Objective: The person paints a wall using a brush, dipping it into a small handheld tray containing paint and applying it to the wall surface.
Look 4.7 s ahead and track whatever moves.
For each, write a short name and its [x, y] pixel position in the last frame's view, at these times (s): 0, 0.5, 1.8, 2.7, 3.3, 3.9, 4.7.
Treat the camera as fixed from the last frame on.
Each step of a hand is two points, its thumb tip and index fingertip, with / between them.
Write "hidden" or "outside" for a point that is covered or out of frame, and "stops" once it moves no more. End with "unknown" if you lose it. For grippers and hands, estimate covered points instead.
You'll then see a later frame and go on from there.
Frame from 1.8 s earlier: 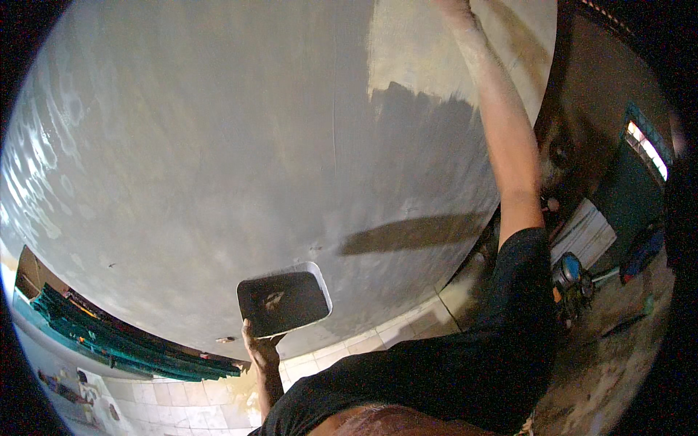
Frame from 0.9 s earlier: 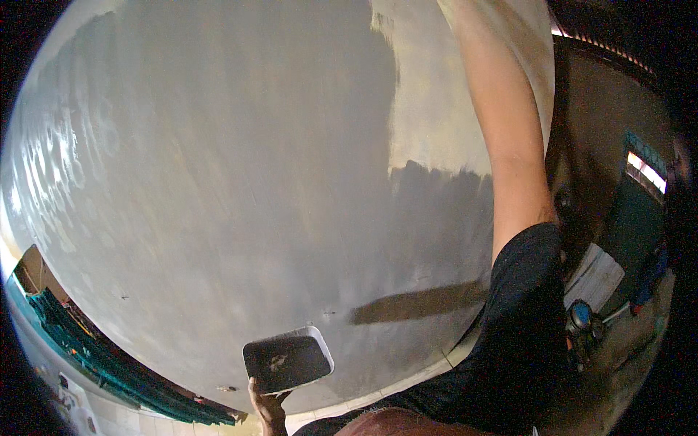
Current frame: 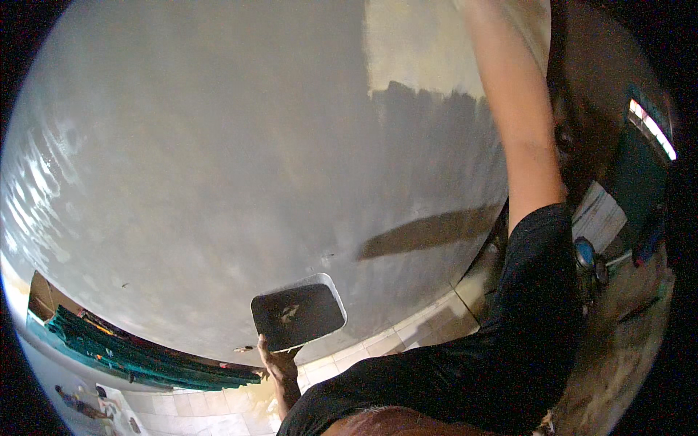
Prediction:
small rectangular paint tray: [299, 313] [323, 311] [353, 296] [361, 299] [362, 291] [365, 292] [346, 296]
paintbrush with orange and white handle: [372, 214] [374, 259] [369, 299] [369, 275] [370, 298] [380, 280] [403, 26]
left hand: [260, 340]/[272, 322] [279, 327]/[291, 316] [310, 304]/[324, 296] [328, 305]/[333, 297] [325, 296]/[337, 291] [325, 294]/[336, 288] [305, 306]/[321, 298]

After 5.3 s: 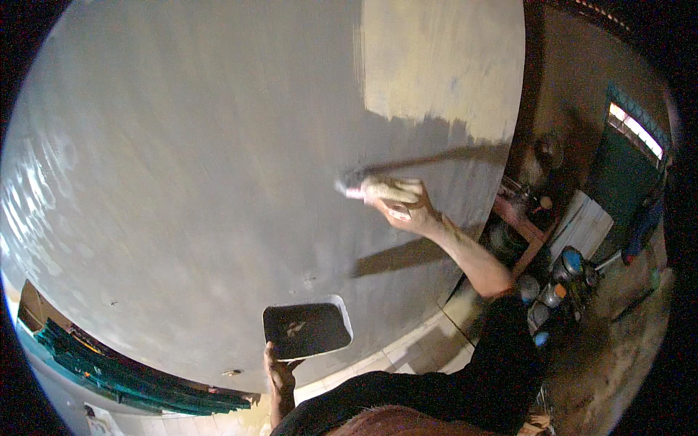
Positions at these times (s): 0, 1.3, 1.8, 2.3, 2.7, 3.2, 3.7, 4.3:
small rectangular paint tray: [308, 328] [302, 321] [301, 329] [302, 327] [318, 327] [340, 317] [348, 316] [354, 316]
paintbrush with orange and white handle: [362, 190] hidden [371, 189] [373, 232] [374, 276] [362, 303] [385, 308] [398, 289]
left hand: [267, 345]/[282, 334] [266, 343]/[279, 329] [263, 350]/[273, 337] [260, 346]/[273, 330] [273, 338]/[289, 327] [297, 326]/[311, 317] [311, 320]/[323, 313] [318, 318]/[331, 313]
right hand: [374, 198]/[368, 193] outside [372, 198]/[369, 191] outside [364, 283]/[364, 273] [358, 306]/[364, 305] [380, 316]/[380, 307] [395, 297]/[394, 290]

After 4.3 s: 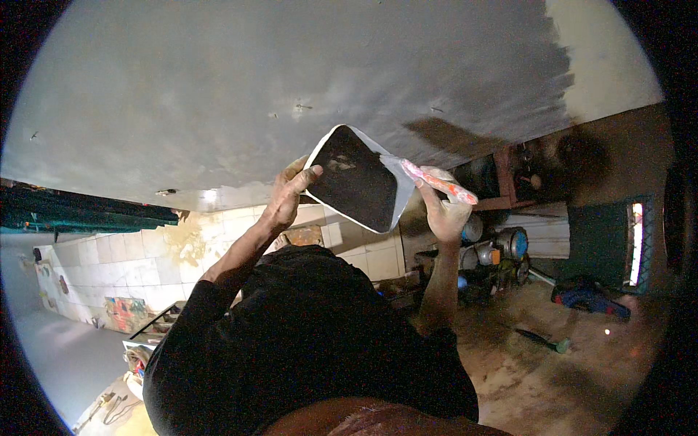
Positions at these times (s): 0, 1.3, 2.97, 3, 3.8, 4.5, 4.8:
small rectangular paint tray: [358, 179] [357, 177] [310, 168] [311, 167] [300, 163] [302, 169] [329, 167]
paintbrush with orange and white handle: [428, 178] [408, 202] [579, 33] [599, 25] hidden [530, 73] [415, 175]
left hand: [316, 165]/[325, 160] [313, 166]/[322, 158] [254, 172]/[277, 161] [253, 172]/[276, 161] [243, 171]/[265, 159] [244, 176]/[264, 163] [276, 161]/[291, 154]
right hand: [419, 184]/[422, 176] [397, 209]/[399, 201] [582, 36]/[580, 33] [598, 26]/[597, 25] unknown

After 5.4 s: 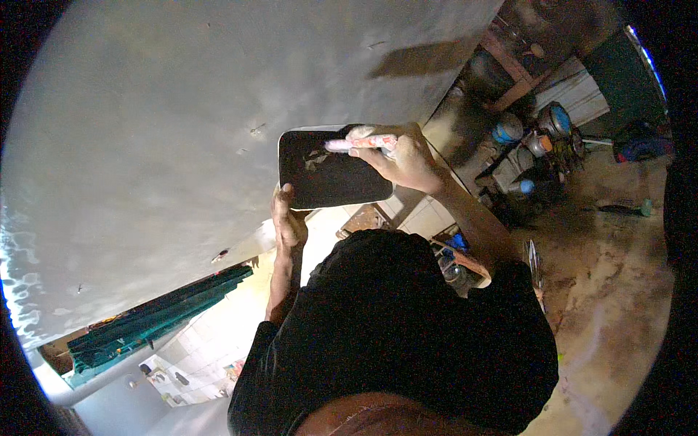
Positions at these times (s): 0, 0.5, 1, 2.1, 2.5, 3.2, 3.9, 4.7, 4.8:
small rectangular paint tray: [335, 167] [335, 168] [337, 166] [337, 163] [327, 169] [294, 176] [298, 174] [309, 171] [310, 169]
paintbrush with orange and white handle: [359, 143] [382, 157] [358, 147] [365, 120] outside hidden hidden hidden hidden
left hand: [275, 190]/[289, 174] [288, 187]/[300, 168] [291, 185]/[304, 169] [279, 177]/[297, 160] [272, 191]/[289, 171] [249, 216]/[260, 191] [249, 213]/[263, 187] [259, 202]/[274, 180] [260, 201]/[277, 179]
right hand: [353, 154]/[356, 142] [375, 167]/[372, 155] [353, 156]/[348, 147] [363, 133]/[363, 119] outside unknown

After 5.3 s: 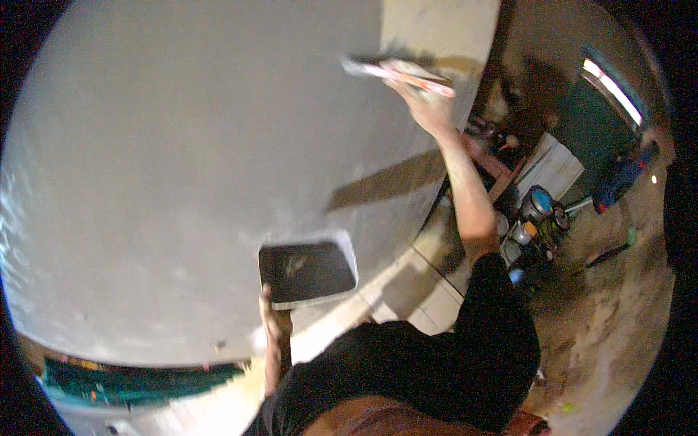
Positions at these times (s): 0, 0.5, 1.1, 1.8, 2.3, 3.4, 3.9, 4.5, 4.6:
small rectangular paint tray: [308, 269] [326, 259] [326, 272] [320, 269] [328, 266] [310, 279] [313, 276] [302, 277] [296, 286]
paintbrush with orange and white handle: [395, 74] [345, 253] [345, 241] [340, 242] [371, 249] [325, 250] [323, 258] [354, 210] [345, 222]
left hand: [263, 288]/[276, 274] [287, 274]/[297, 263] [285, 282]/[294, 275] [279, 273]/[293, 263] [291, 273]/[302, 266] [265, 290]/[278, 278] [270, 290]/[282, 281] [262, 296]/[275, 283] [257, 307]/[268, 294]
right hand: [391, 84]/[388, 70] [343, 263]/[342, 256] [340, 248]/[339, 238] [338, 250]/[341, 247] [372, 258]/[371, 252] [324, 252]/[328, 253] [325, 263]/[326, 259] [349, 221]/[347, 213] [342, 230]/[339, 220]

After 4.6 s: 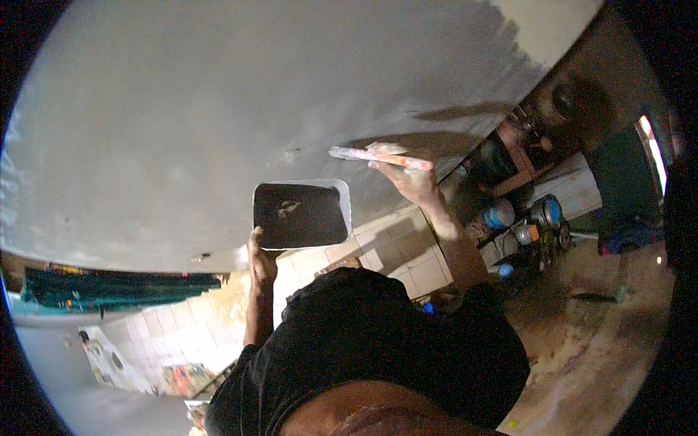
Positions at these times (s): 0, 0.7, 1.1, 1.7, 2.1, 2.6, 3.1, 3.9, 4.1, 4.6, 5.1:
small rectangular paint tray: [302, 214] [239, 247] [236, 245] [232, 251] [234, 253] [240, 243] [248, 245] [270, 237] [270, 240] [275, 237] [256, 249]
paintbrush with orange and white handle: [380, 158] [325, 119] [326, 179] [340, 181] [369, 132] [339, 187] [335, 94] [279, 228] [279, 227] [292, 228] [239, 209]
left hand: [254, 230]/[269, 217] [203, 280]/[209, 259] [199, 277]/[204, 257] [195, 284]/[200, 263] [207, 283]/[200, 263] [201, 274]/[209, 255] [214, 278]/[220, 260] [237, 264]/[244, 248] [238, 264]/[245, 248] [241, 256]/[248, 241] [228, 278]/[236, 263]
right hand: [374, 167]/[374, 155] [335, 143]/[324, 126] [327, 186]/[313, 175] [338, 201]/[332, 182] [355, 133]/[338, 92] [334, 198]/[329, 187] [338, 100]/[328, 82] [279, 236]/[279, 230] [278, 233]/[275, 223] [292, 235]/[287, 226] [242, 217]/[234, 209]

